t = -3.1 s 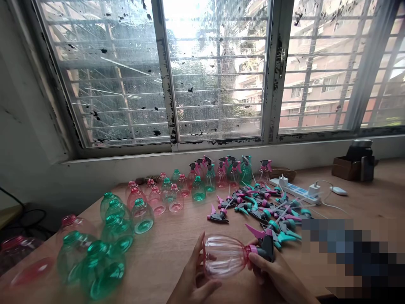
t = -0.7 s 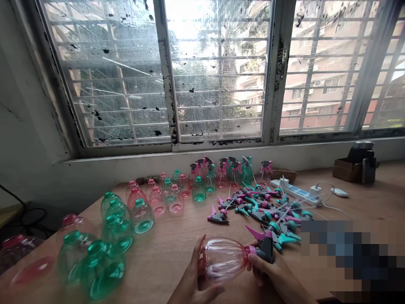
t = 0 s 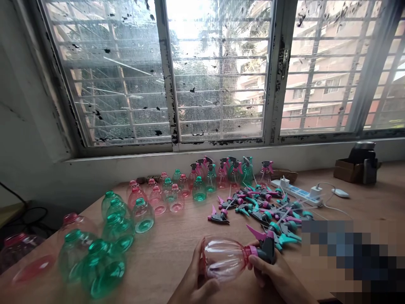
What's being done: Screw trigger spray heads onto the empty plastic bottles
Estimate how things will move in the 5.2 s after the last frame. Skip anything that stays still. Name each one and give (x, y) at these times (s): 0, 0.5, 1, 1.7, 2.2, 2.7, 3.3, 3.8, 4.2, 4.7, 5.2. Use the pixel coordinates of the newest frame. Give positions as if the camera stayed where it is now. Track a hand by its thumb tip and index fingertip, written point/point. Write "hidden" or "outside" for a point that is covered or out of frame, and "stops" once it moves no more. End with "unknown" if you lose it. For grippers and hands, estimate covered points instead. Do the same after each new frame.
left hand: (216, 283)/(205, 237) (220, 290)/(204, 234) (221, 289)/(204, 235) (218, 288)/(201, 237) (220, 293)/(203, 235) (220, 290)/(204, 235) (219, 289)/(202, 234) (220, 289)/(203, 234) (220, 285)/(205, 234) (219, 288)/(202, 235) (217, 292)/(205, 237)
right hand: (250, 254)/(250, 249) (251, 254)/(250, 250) (251, 252)/(251, 249) (250, 256)/(249, 252) (251, 257)/(250, 251) (250, 254)/(250, 253) (249, 253)/(251, 251) (249, 255)/(249, 253) (249, 255)/(250, 255) (252, 250)/(251, 265) (253, 244)/(255, 272)

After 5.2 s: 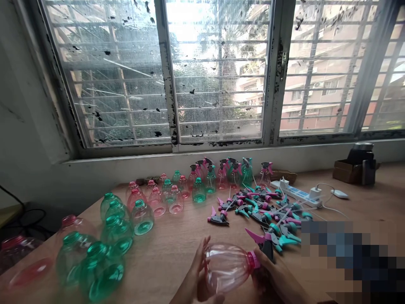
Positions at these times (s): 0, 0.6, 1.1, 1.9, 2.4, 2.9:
pink translucent plastic bottle: (228, 266) (228, 261) (225, 267) (224, 267) (221, 269) (225, 180)
pink and black trigger spray head: (265, 247) (266, 246) (265, 252) (258, 245) (252, 239) (233, 160)
left hand: (217, 295)/(205, 239) (216, 287)/(208, 241) (213, 288)/(204, 239) (224, 302)/(208, 248) (219, 296)/(211, 259) outside/(210, 243)
right hand: (253, 246)/(255, 274) (254, 244)/(258, 272) (251, 251)/(252, 280) (246, 242)/(253, 268) (243, 235)/(254, 259) (230, 163)/(235, 168)

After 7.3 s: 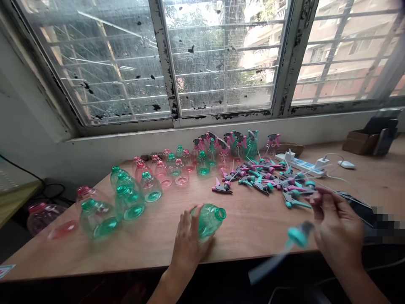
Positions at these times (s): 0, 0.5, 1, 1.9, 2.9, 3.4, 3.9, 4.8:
green translucent plastic bottle: (209, 220) (207, 216) (208, 218) (216, 218) (222, 220) (225, 223) stops
teal and black trigger spray head: (302, 232) outside (293, 302) (307, 213) (263, 216) (270, 221) (269, 229) (269, 227)
left hand: (208, 229)/(204, 205) (215, 227)/(201, 200) (219, 232)/(202, 201) (212, 230)/(209, 205) (219, 221)/(213, 204) (227, 242)/(215, 205) (226, 242)/(215, 206) (220, 238)/(205, 205)
right hand: (327, 195)/(319, 188) (269, 300)/(271, 297) outside/(291, 303) (289, 210)/(300, 210) (248, 216)/(244, 217) (252, 224)/(251, 226) (248, 231)/(249, 224) (249, 233)/(247, 226)

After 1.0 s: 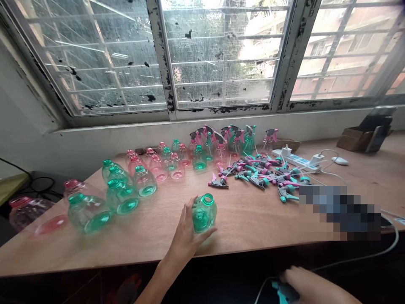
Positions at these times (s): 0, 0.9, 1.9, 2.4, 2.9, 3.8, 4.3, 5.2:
green translucent plastic bottle: (204, 213) (211, 213) (217, 215) (221, 218) (219, 218) (219, 220) (222, 218) (220, 221)
teal and black trigger spray head: (283, 291) (302, 208) (258, 210) (265, 216) (264, 224) (264, 222) (266, 217) (263, 220)
left hand: (214, 227)/(197, 196) (207, 225)/(205, 200) (214, 216)/(208, 199) (222, 237)/(211, 200) (221, 237)/(210, 201) (215, 233)/(201, 200) (219, 240)/(203, 199) (218, 236)/(203, 199)
right hand: outside/(282, 292) (285, 205)/(295, 205) (244, 210)/(239, 212) (247, 219)/(246, 220) (243, 226)/(244, 218) (244, 228)/(242, 221) (248, 222)/(245, 216) (244, 226)/(242, 220)

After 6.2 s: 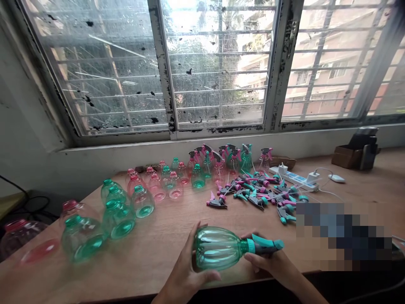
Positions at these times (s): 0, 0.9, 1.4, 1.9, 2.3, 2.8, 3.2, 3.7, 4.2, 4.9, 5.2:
left hand: (220, 276)/(202, 222) (216, 269)/(202, 223) (212, 258)/(197, 221) (214, 264)/(202, 223) (216, 271)/(199, 222) (213, 266)/(200, 223) (214, 267)/(198, 221) (212, 261)/(200, 223) (215, 268)/(202, 222) stops
right hand: (244, 253)/(243, 243) (246, 249)/(242, 240) (244, 252)/(243, 243) (244, 253)/(243, 242) (244, 251)/(242, 240) (244, 251)/(242, 240) (244, 251)/(242, 242) (248, 246)/(243, 239) (249, 245)/(245, 236) (248, 246)/(245, 242) (246, 250)/(242, 240)

